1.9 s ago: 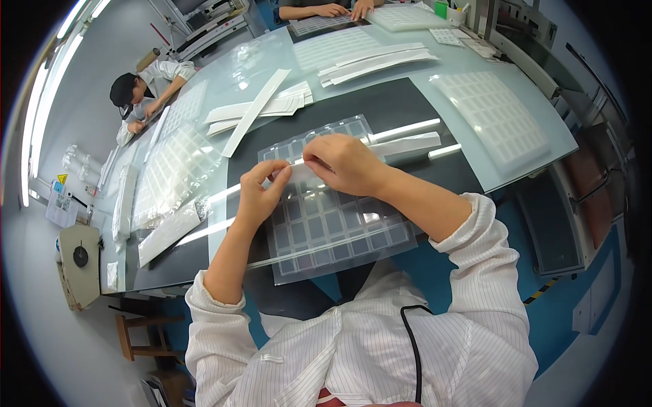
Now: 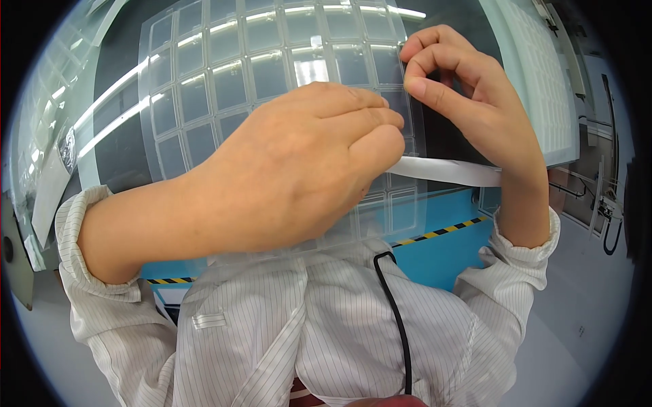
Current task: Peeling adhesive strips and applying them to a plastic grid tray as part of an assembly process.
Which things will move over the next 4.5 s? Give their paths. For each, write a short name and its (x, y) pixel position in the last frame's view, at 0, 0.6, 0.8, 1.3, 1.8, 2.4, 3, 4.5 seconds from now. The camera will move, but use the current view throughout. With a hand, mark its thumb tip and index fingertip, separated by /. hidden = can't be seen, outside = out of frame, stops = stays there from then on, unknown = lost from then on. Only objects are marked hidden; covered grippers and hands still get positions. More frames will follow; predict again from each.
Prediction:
white adhesive backing strip: (433, 170) (424, 170) (419, 166) (425, 168) (417, 167) (364, 162) (377, 223) (386, 220)
left hand: (365, 162)/(374, 156) (359, 156)/(366, 153) (357, 157)/(364, 151) (358, 158)/(371, 150) (359, 152)/(371, 145) (322, 151)/(319, 146) (317, 192)/(321, 191) (315, 197)/(325, 188)
right hand: (413, 87)/(419, 90) (398, 89)/(407, 89) (393, 91)/(404, 87) (409, 85)/(409, 86) (394, 75)/(409, 63) (393, 153)/(392, 145) (379, 116)/(383, 111) (364, 110)/(374, 112)

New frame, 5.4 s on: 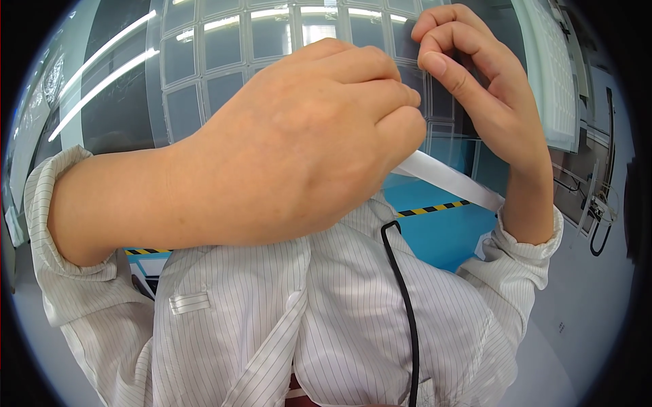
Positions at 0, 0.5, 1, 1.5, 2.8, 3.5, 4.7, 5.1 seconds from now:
white adhesive backing strip: (443, 176) (436, 171) (411, 129) (427, 160) (460, 155) (465, 158) (339, 147) (326, 119)
clear plastic grid tray: (290, 46) (290, 46) (290, 46) (290, 46) (290, 46) (290, 46) (276, 42) (328, 5)
left hand: (359, 146)/(378, 135) (363, 143)/(378, 135) (362, 107)/(355, 92) (352, 136)/(342, 135) (392, 122)/(397, 118) (411, 124)/(415, 120) (251, 135)/(247, 134) (257, 124)/(246, 123)
right hand: (422, 64)/(427, 67) (410, 54)/(430, 42) (420, 137)/(419, 104) (473, 93)/(468, 90) (439, 66)/(450, 66) (444, 70)/(457, 62) outside outside

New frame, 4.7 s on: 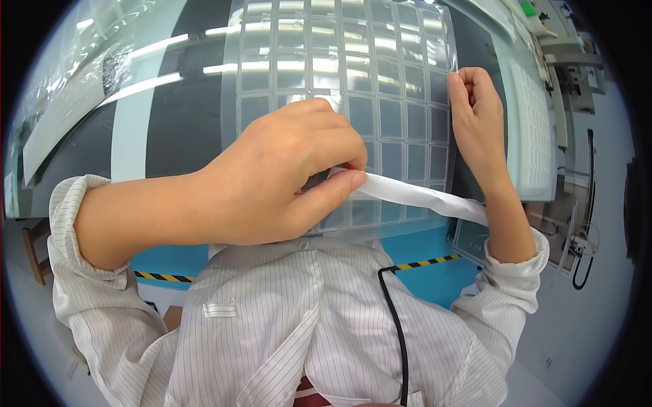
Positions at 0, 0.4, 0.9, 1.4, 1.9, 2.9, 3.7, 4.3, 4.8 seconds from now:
white adhesive backing strip: (418, 196) (418, 176) (417, 139) (432, 158) (398, 151) (374, 145) (354, 151) (363, 143) (373, 150)
clear plastic grid tray: (341, 99) (378, 73) (357, 64) stops
left hand: (344, 176)/(343, 175) (357, 169)/(351, 166) (353, 140)/(344, 136) (348, 147)/(337, 145) (321, 140)/(321, 136) (304, 142)/(310, 140) (298, 149)/(297, 147) (306, 140)/(301, 138) (306, 143)/(302, 140)
right hand: (450, 73)/(450, 82) (462, 49)/(462, 58) (379, 138)/(376, 110) (392, 146)/(398, 136) (369, 85)/(373, 85) (351, 91)/(358, 86) (333, 86)/(345, 87) (356, 90)/(364, 82) (385, 135)/(384, 121)

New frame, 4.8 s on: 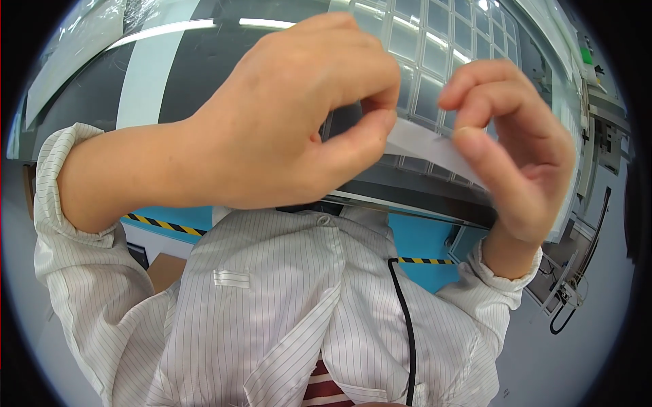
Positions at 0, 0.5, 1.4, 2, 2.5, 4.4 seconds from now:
white adhesive backing strip: (433, 148) (438, 186) (428, 184) (427, 186) (429, 174) (438, 195)
left hand: (356, 118)/(355, 114) (345, 165)/(368, 163) (343, 161)/(370, 160) (344, 162)/(368, 166) (340, 154)/(355, 148) (346, 189)/(341, 176)
right hand: (449, 135)/(452, 120) (417, 114)/(422, 109) (403, 109)/(418, 104) (408, 106)/(413, 103) (413, 101)/(411, 103) (410, 108)/(417, 101)

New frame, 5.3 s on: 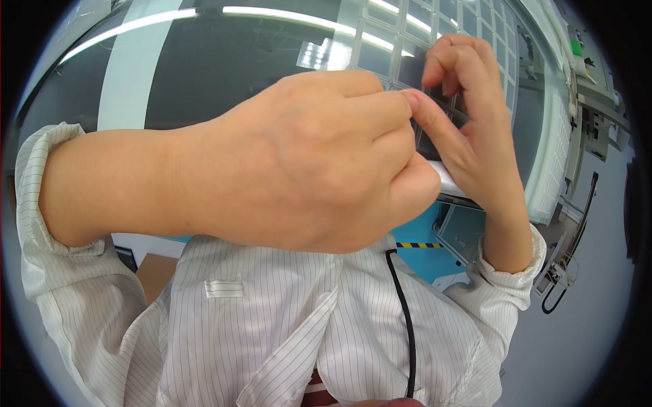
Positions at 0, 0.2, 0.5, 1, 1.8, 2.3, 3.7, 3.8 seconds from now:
white adhesive backing strip: (448, 180) (447, 183) (447, 184) (474, 144) (456, 63) (440, 95) (528, 151) (528, 151)
left hand: (361, 171)/(358, 159) (355, 158)/(363, 150) (355, 155)/(378, 148) (420, 115)/(417, 108) (440, 77)/(429, 71) (422, 78)/(414, 68) (434, 76)/(429, 64) (435, 76)/(430, 64)
right hand: (410, 92)/(424, 75) (407, 79)/(429, 63) (406, 82)/(430, 67) (433, 121)/(442, 101) (458, 79)/(464, 69) (446, 73)/(449, 63) (444, 80)/(461, 69) (444, 80)/(461, 69)

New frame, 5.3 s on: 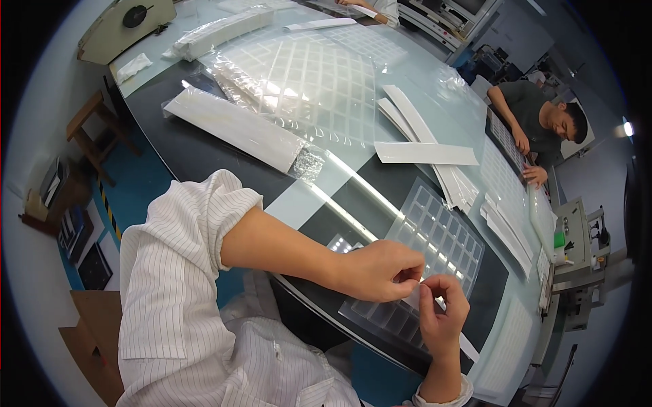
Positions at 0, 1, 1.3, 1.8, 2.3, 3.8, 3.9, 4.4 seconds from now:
white adhesive backing strip: (440, 312) (422, 325) (420, 322) (418, 321) (418, 319) (435, 330) (435, 329) (430, 326)
left hand: (412, 287)/(408, 280) (385, 306)/(395, 309) (384, 301)/(395, 305) (382, 302)/(394, 304) (381, 297)/(396, 295) (392, 321)/(397, 311) (391, 321)/(396, 312) (383, 314)/(394, 309)

